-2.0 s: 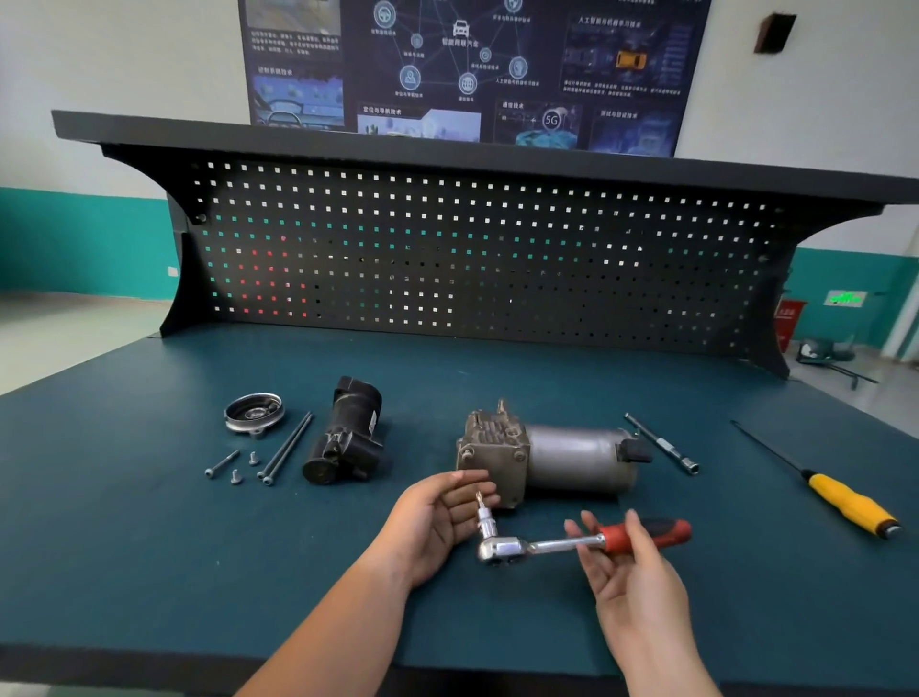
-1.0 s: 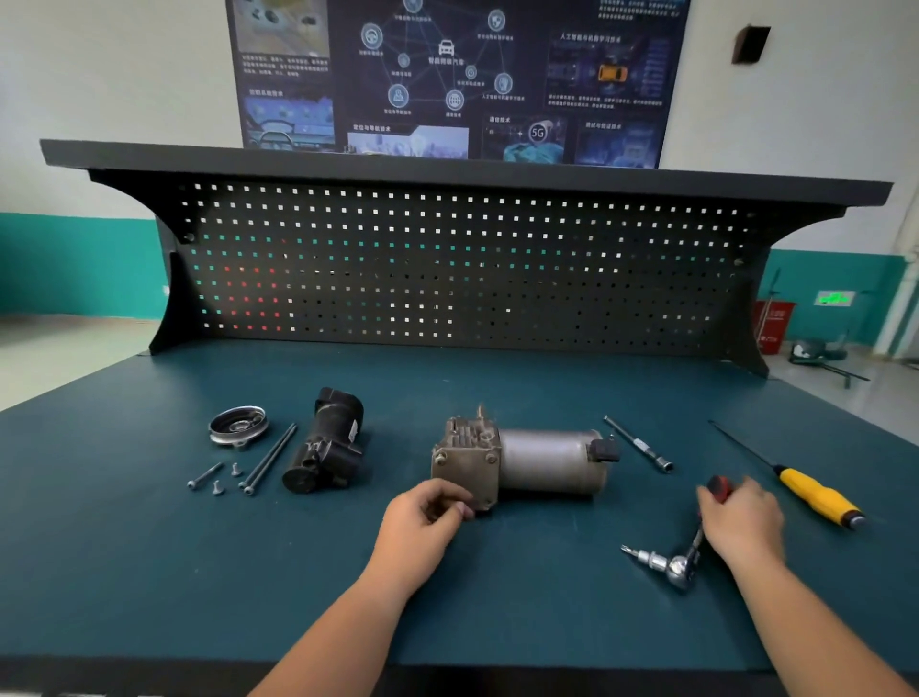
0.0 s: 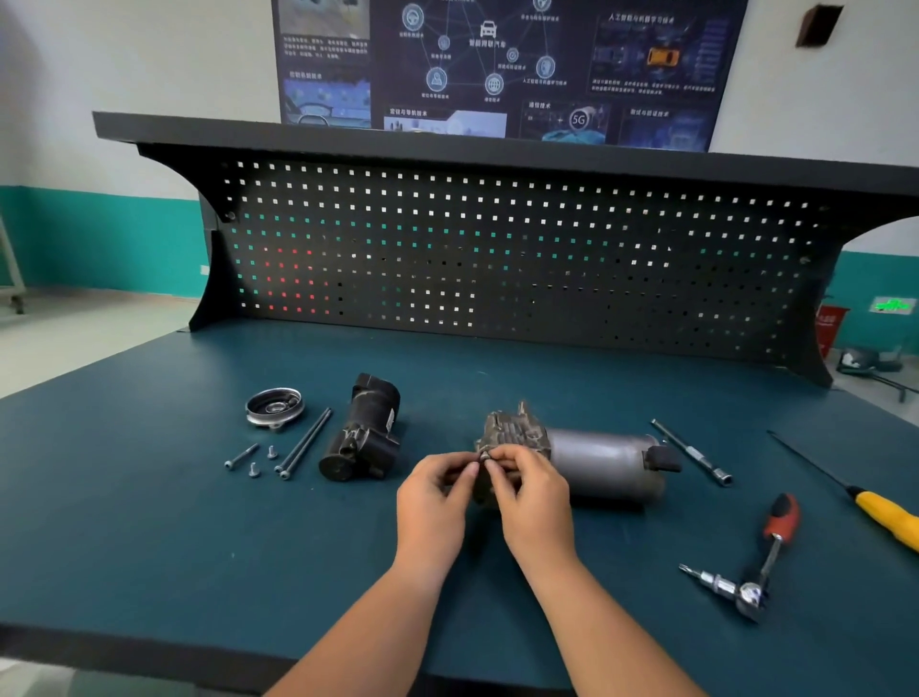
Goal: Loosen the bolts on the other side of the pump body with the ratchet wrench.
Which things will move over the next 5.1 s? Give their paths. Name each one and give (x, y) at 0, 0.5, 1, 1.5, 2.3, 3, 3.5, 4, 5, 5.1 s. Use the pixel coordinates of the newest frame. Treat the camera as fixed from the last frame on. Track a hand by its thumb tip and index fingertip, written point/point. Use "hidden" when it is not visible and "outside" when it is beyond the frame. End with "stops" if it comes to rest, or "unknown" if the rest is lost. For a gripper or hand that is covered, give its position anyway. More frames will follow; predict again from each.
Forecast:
ratchet wrench with red handle: (770, 558) (770, 558) (770, 558) (770, 558) (770, 558) (770, 558) (789, 553) (799, 519) (786, 536) (758, 521)
metal pump body with grey motor: (574, 461) (574, 461) (574, 461) (574, 461) (574, 461) (574, 461) (574, 461) (579, 464) (582, 498) (584, 497)
short silver bolt: (482, 457) (485, 457) (483, 462) (300, 446) (259, 445) (262, 454) stops
left hand: (472, 467)/(481, 458) (475, 466)/(481, 459) (477, 474)/(489, 464) (298, 460)/(303, 444) (256, 449)/(259, 437) (688, 553)/(704, 538) (741, 571)/(724, 551) (622, 497)/(576, 414) (563, 511)/(533, 442) (559, 520)/(532, 455)
right hand: (490, 460)/(490, 453) (488, 464)/(488, 462) (490, 478)/(488, 482) (432, 546)/(423, 545) (437, 565)/(435, 564) (720, 506)/(725, 508) (797, 536)/(796, 550) (764, 454)/(763, 500) (840, 479)/(726, 537) (809, 466)/(706, 523)

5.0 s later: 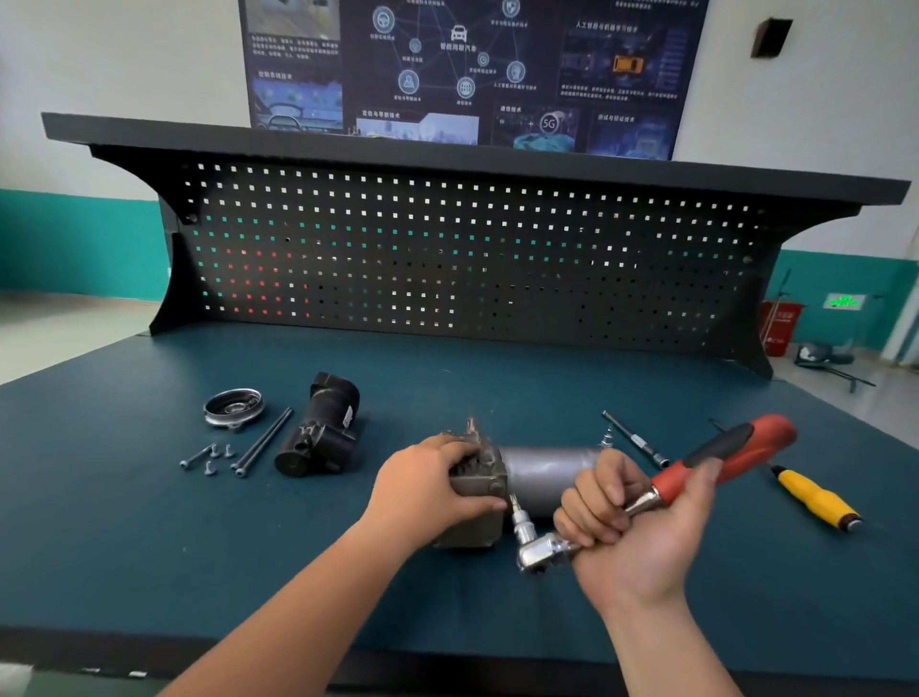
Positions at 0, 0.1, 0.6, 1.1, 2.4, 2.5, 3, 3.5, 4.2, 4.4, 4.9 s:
ratchet wrench with red handle: (653, 496) (636, 485) (617, 488) (617, 504) (588, 452) (566, 436) (471, 428) (606, 524) (481, 426) (418, 445) (515, 430)
left hand: (503, 495)/(479, 432) (500, 503)/(477, 444) (491, 498)/(492, 469) (491, 503)/(493, 469) (506, 502)/(535, 508) (505, 500)/(534, 505) (505, 515)/(523, 509) (506, 506)/(528, 517) (498, 509)/(521, 507) (497, 515)/(518, 520) (498, 512)/(518, 506)
right hand: (715, 449)/(623, 505) (695, 440)/(609, 494) (671, 444)/(599, 489) (643, 452)/(601, 501) (590, 398)/(572, 454) (551, 387)/(546, 450) (418, 406)/(447, 435) (634, 477)/(630, 505) (429, 392)/(456, 414) (365, 428)/(371, 459) (480, 382)/(505, 423)

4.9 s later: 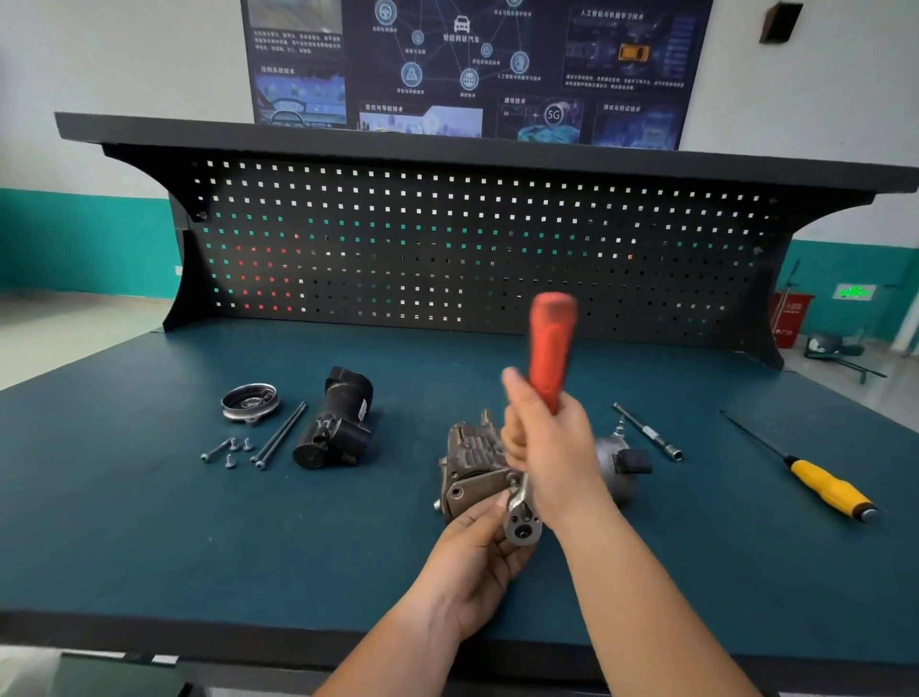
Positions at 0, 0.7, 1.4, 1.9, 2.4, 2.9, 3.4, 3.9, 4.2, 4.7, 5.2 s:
ratchet wrench with red handle: (538, 420) (630, 481) (465, 425) (607, 441) (626, 469) (472, 427) (563, 421) (630, 510) (605, 435) (455, 434) (523, 415)
right hand: (499, 374)/(525, 414) (642, 431)/(634, 463) (400, 400)/(445, 426) (592, 386)/(605, 424) (621, 420)/(633, 454) (420, 418)/(452, 427) (521, 379)/(547, 406) (642, 469)/(645, 502) (583, 388)/(602, 417) (404, 409)/(436, 435) (477, 370)/(504, 405)

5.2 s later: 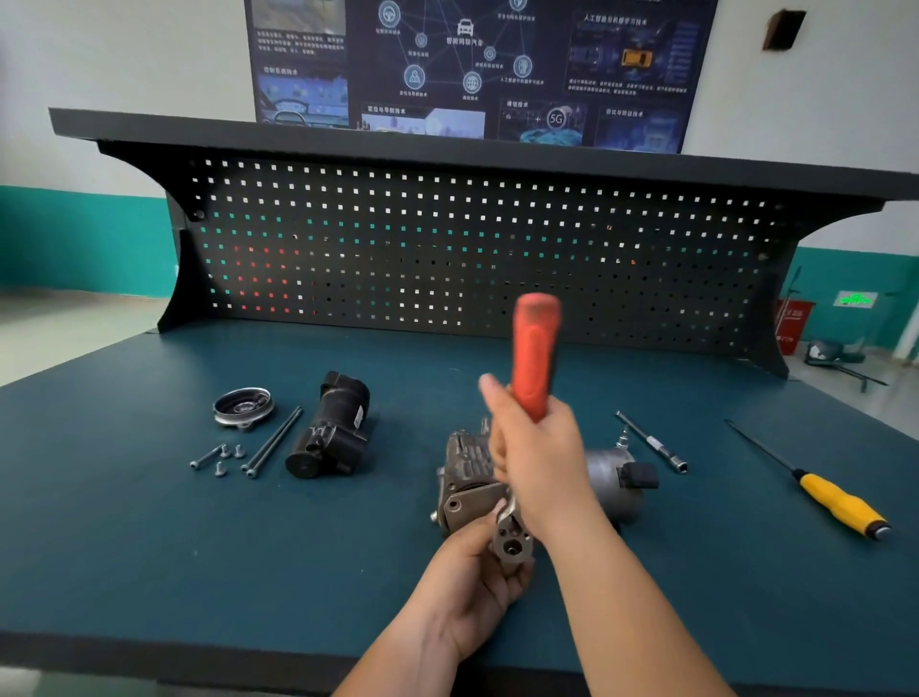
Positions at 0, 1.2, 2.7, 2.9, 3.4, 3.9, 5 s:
ratchet wrench with red handle: (526, 428) (526, 460) (575, 434) (496, 431) (611, 464) (622, 469) (632, 514)
left hand: (519, 518)/(530, 507) (532, 535)/(549, 539) (521, 507)/(542, 512) (524, 516)/(539, 516) (515, 506)/(537, 511) (517, 507)/(538, 518) (519, 513)/(539, 523)
right hand: (477, 380)/(505, 417) (484, 408)/(507, 456) (532, 382)/(552, 420) (439, 397)/(473, 432) (599, 398)/(607, 448) (611, 410)/(622, 450) (648, 450)/(643, 493)

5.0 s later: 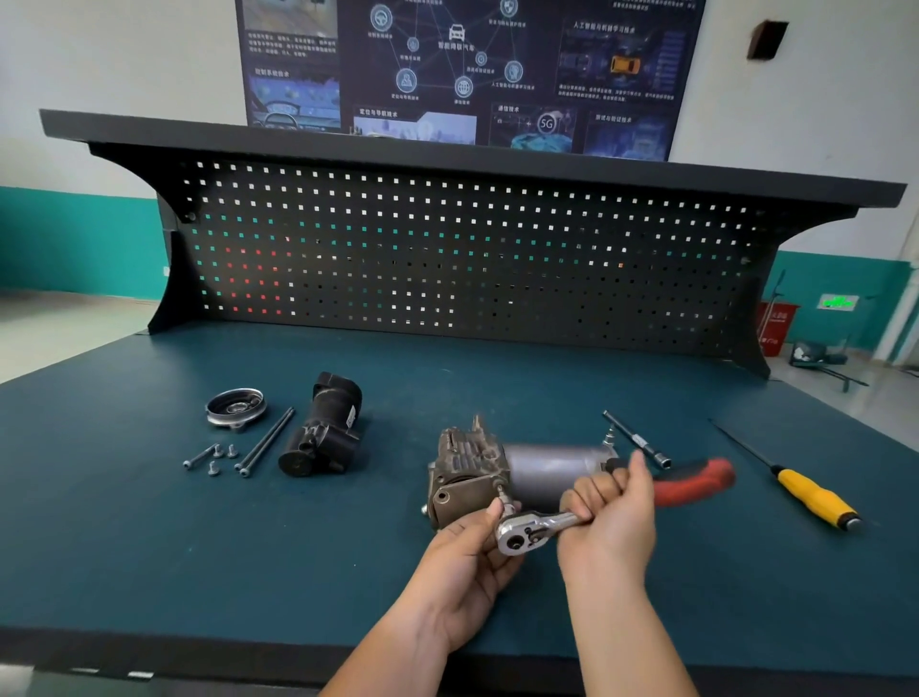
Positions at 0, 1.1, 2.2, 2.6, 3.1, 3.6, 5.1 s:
ratchet wrench with red handle: (615, 506) (538, 428) (437, 450) (587, 449) (586, 446) (449, 448) (560, 441)
left hand: (507, 507)/(526, 516) (510, 505)/(529, 513) (509, 528)/(517, 518) (505, 500)/(521, 507) (507, 500)/(522, 503) (511, 528)/(522, 521) (508, 504)/(522, 505)
right hand: (630, 446)/(625, 486) (492, 389)/(516, 421) (383, 421)/(397, 452) (573, 388)/(582, 430) (570, 388)/(575, 436) (392, 416)/(399, 437) (529, 386)/(537, 425)

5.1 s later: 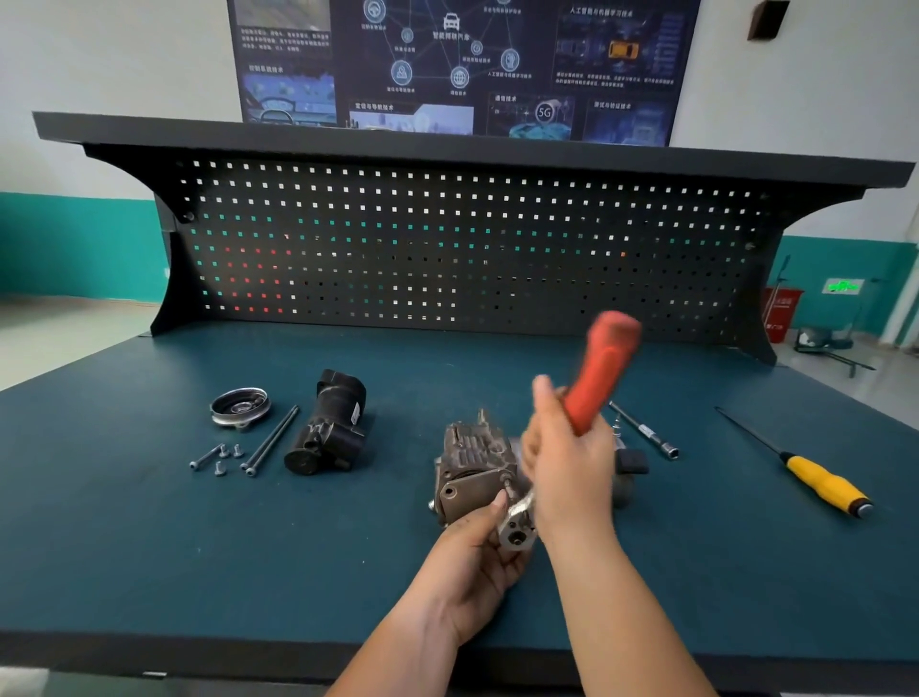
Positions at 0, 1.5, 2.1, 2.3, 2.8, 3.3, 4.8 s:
ratchet wrench with red handle: (567, 434) (617, 488) (476, 422) (474, 423) (621, 496) (460, 433) (466, 431)
left hand: (516, 499)/(530, 499) (518, 498)/(532, 507) (519, 500)/(535, 498) (523, 514)/(533, 510) (515, 492)/(535, 505) (521, 502)/(531, 508) (525, 515)/(533, 510)
right hand: (534, 379)/(543, 418) (634, 425)/(630, 462) (424, 392)/(459, 422) (424, 396)/(457, 423) (618, 444)/(629, 471) (412, 416)/(447, 432) (409, 410)/(442, 432)

